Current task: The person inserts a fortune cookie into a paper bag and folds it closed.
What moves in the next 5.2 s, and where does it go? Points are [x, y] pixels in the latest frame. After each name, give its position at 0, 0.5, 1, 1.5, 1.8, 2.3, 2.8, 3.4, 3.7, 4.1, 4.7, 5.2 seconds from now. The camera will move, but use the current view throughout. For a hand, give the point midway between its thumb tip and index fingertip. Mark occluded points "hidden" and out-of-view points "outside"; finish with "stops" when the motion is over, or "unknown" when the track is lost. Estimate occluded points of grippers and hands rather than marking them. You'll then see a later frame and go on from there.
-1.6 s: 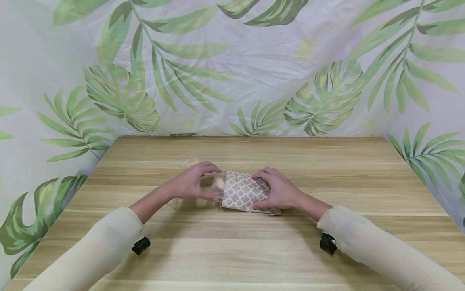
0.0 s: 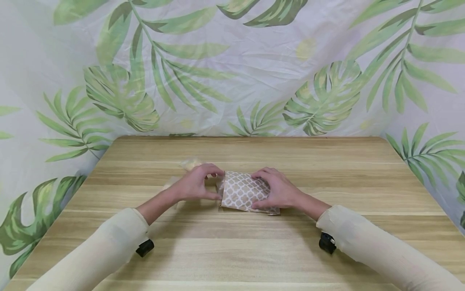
left hand: [215, 186] [212, 186] [213, 187] [216, 187] [216, 188] [216, 187] [217, 187] [207, 175] [203, 171] [196, 165] [188, 160] [186, 161]

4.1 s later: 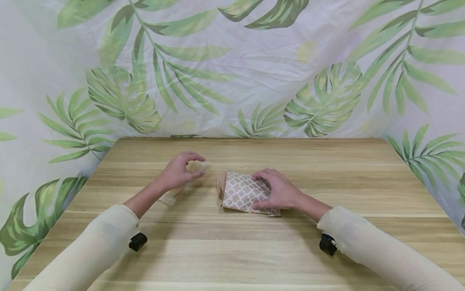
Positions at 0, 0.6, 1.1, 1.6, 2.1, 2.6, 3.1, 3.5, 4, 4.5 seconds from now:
wrapped fortune cookie: [194, 167] [194, 167] [195, 166] [196, 166] [201, 167] [205, 169] [211, 173] [211, 179] stops
left hand: [197, 166] [189, 161] [187, 162] [188, 164] [193, 165] [197, 168] [201, 173] [201, 178] stops

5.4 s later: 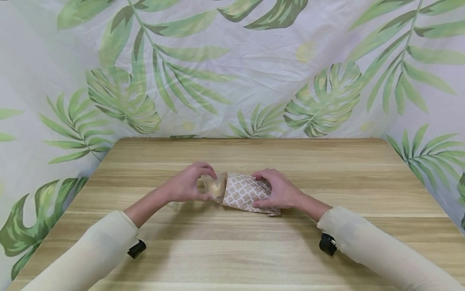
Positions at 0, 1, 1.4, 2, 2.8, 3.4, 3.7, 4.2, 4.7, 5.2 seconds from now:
left hand: [206, 188] [215, 188] [217, 188] [217, 187] [217, 190] [213, 185] [213, 184] [216, 185] stops

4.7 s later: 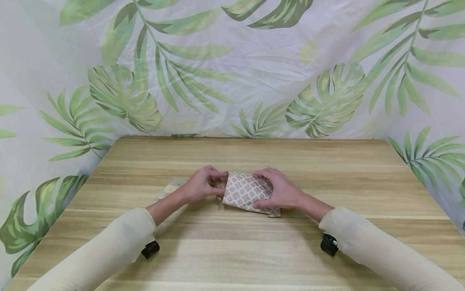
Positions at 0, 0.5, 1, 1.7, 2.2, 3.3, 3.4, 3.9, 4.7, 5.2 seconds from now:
left hand: [219, 184] [219, 184] [219, 185] [220, 185] [221, 185] [195, 177] [192, 176] [182, 173] [174, 184] [173, 181]

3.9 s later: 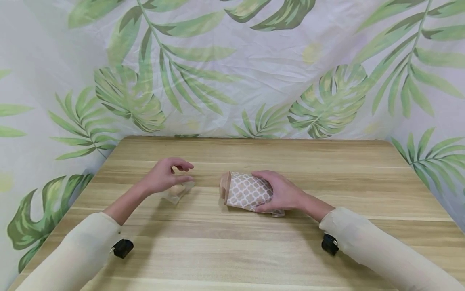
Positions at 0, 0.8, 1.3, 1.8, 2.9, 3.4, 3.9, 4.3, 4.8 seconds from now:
wrapped fortune cookie: [177, 192] [177, 190] [176, 188] [176, 187] [180, 186] [182, 185] [187, 182] [193, 181] [200, 180]
left hand: [185, 173] [177, 183] [176, 181] [175, 178] [174, 186] [177, 185] [179, 185] [185, 184] [192, 184]

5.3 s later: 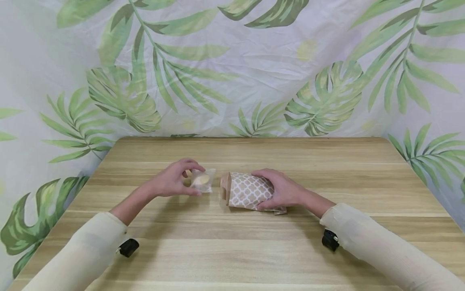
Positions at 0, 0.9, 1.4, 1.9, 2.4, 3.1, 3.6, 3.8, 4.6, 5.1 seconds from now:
wrapped fortune cookie: [203, 180] [215, 183] [215, 185] [217, 186] [220, 185] [224, 186] [226, 188] stops
left hand: [195, 183] [209, 184] [207, 187] [210, 186] [213, 184] [218, 189] [220, 190] [217, 187] stops

